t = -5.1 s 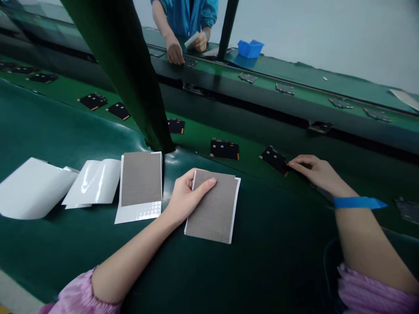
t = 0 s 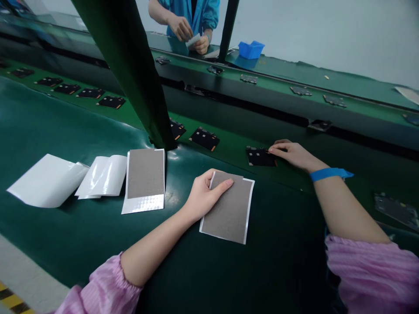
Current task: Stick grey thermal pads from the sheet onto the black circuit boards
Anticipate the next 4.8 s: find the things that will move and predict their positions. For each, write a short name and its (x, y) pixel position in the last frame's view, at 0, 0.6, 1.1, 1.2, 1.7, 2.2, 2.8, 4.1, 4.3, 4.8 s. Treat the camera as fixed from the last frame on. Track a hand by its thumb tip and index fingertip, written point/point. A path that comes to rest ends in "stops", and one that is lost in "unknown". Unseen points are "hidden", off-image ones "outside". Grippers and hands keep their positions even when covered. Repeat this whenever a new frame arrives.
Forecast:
black circuit board: (261, 157) (261, 157) (301, 158) (307, 159) (308, 174) stops
black circuit board: (205, 139) (205, 139) (205, 139) (205, 139) (205, 139) (205, 139) (255, 158) (312, 173) stops
right hand: (265, 150)/(267, 154) (284, 148)/(287, 152) (298, 156)/(312, 150) (294, 158)/(305, 154) (241, 175)/(244, 182) (253, 150)/(253, 153) (264, 157)/(270, 153) (251, 155)/(252, 160) (255, 152)/(255, 157) (262, 156)/(266, 155)

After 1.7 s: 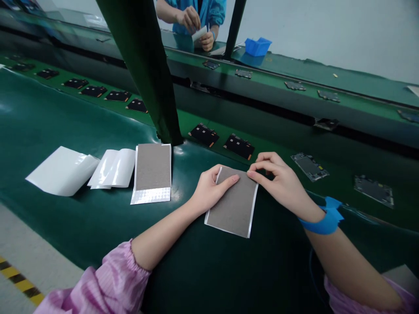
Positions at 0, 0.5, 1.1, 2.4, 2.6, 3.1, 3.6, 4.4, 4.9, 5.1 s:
black circuit board: (239, 147) (239, 147) (261, 154) (318, 169) (318, 169) (318, 169) (318, 169) (318, 169) (318, 169) hidden
black circuit board: (204, 135) (204, 135) (204, 135) (204, 135) (204, 135) (204, 135) (269, 156) (325, 177) stops
right hand: (247, 169)/(250, 176) (258, 147)/(258, 150) (269, 154)/(275, 150) (257, 151)/(257, 156) (260, 149)/(260, 154) (267, 153)/(271, 153) (273, 162)/(287, 157) (238, 170)/(244, 177) (221, 127)/(222, 132) (222, 128)/(223, 133)

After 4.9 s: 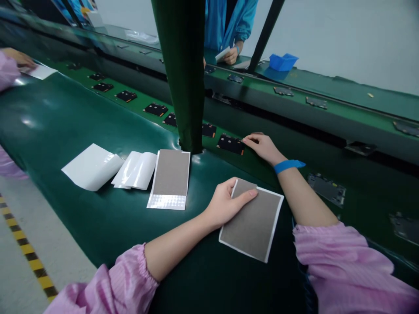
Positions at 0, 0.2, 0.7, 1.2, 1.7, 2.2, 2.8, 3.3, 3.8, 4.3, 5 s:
grey thermal pad sheet: (252, 220) (251, 220) (251, 222) (246, 214) (244, 211) (244, 211) (244, 213) (243, 213) (243, 215) (245, 217) (246, 213)
black circuit board: (231, 145) (231, 145) (231, 145) (269, 155) outside stops
black circuit board: (208, 130) (208, 130) (208, 130) (208, 130) (208, 130) (208, 130) (208, 130) (208, 130) (268, 159) (281, 171) (309, 194)
left hand: (257, 190)/(249, 191) (258, 192)/(251, 191) (258, 193)/(251, 192) (248, 183)/(240, 187) (248, 183)/(240, 188) (245, 180)/(240, 185) (249, 184)/(244, 188) (249, 184)/(243, 188) (249, 185)/(242, 189) (245, 186)/(244, 189) (246, 182)/(245, 188)
right hand: (242, 140)/(241, 145) (242, 140)/(242, 145) (251, 144)/(254, 140) (272, 154)/(284, 145) (245, 174)/(249, 177) (256, 147)/(258, 152) (253, 146)/(254, 148) (261, 150)/(265, 146) (278, 160)/(287, 155) (261, 167)/(264, 170) (263, 156)/(266, 162)

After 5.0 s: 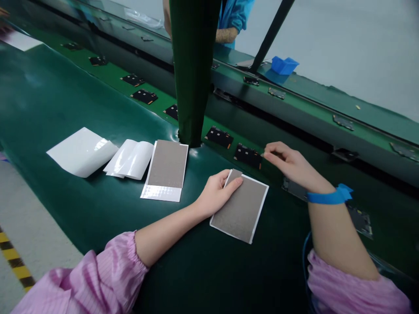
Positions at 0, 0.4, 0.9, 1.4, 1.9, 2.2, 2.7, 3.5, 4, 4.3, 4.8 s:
black circuit board: (248, 156) (248, 156) (248, 156) (300, 170) (308, 177) stops
black circuit board: (219, 137) (219, 137) (219, 137) (219, 137) (219, 137) (219, 137) (219, 137) (286, 171) (339, 194) (322, 193) (322, 193)
left hand: (242, 177)/(241, 183) (244, 179)/(242, 183) (245, 179)/(242, 183) (245, 180)/(240, 184) (247, 182)/(241, 187) (248, 182)/(240, 189) stops
right hand: (260, 154)/(261, 160) (263, 155)/(263, 160) (271, 161)/(272, 158) (299, 164)/(309, 163) (248, 174)/(249, 181) (246, 175)/(249, 182) (275, 159)/(275, 165) (286, 173)/(290, 169) (311, 165)/(323, 162) (250, 174)/(249, 177) (246, 175)/(247, 181)

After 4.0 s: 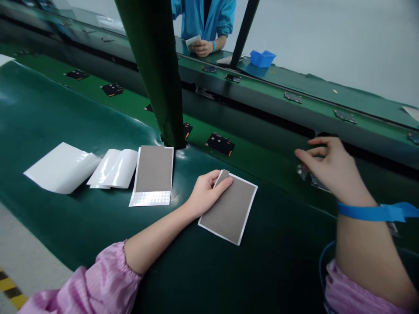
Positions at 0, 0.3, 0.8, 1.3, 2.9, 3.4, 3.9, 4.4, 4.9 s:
grey thermal pad sheet: (228, 208) (227, 208) (226, 208) (228, 203) (235, 202) (231, 202) (230, 205) (235, 217) (232, 210)
black circuit board: (313, 176) (293, 178) (293, 178) (293, 178) (293, 178) hidden hidden hidden hidden
black circuit board: (220, 144) (220, 144) (220, 144) (220, 144) (220, 144) (284, 175) (298, 179) (375, 203) (375, 203)
left hand: (232, 178)/(227, 186) (233, 179)/(226, 187) (232, 179)/(226, 187) (229, 177)/(228, 169) (232, 182)/(232, 176) (229, 180)/(220, 157) (231, 181)/(221, 160) (239, 190)/(233, 169) (235, 184)/(231, 169)
right hand: (291, 153)/(302, 148) (232, 169)/(233, 172) (229, 170)/(232, 175) (245, 162)/(248, 167) (279, 165)/(281, 171) (287, 178)/(300, 178) (281, 166)/(284, 164) (237, 166)/(235, 168) (255, 154)/(255, 160)

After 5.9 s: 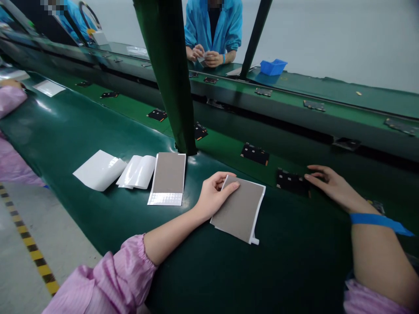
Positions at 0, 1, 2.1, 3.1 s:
left hand: (239, 183)/(235, 178) (237, 183)/(234, 183) (240, 189)/(235, 183) (238, 186)/(235, 188)
right hand: (305, 172)/(307, 172) (252, 183)/(253, 187) (252, 184)/(253, 187) (256, 181)/(259, 186)

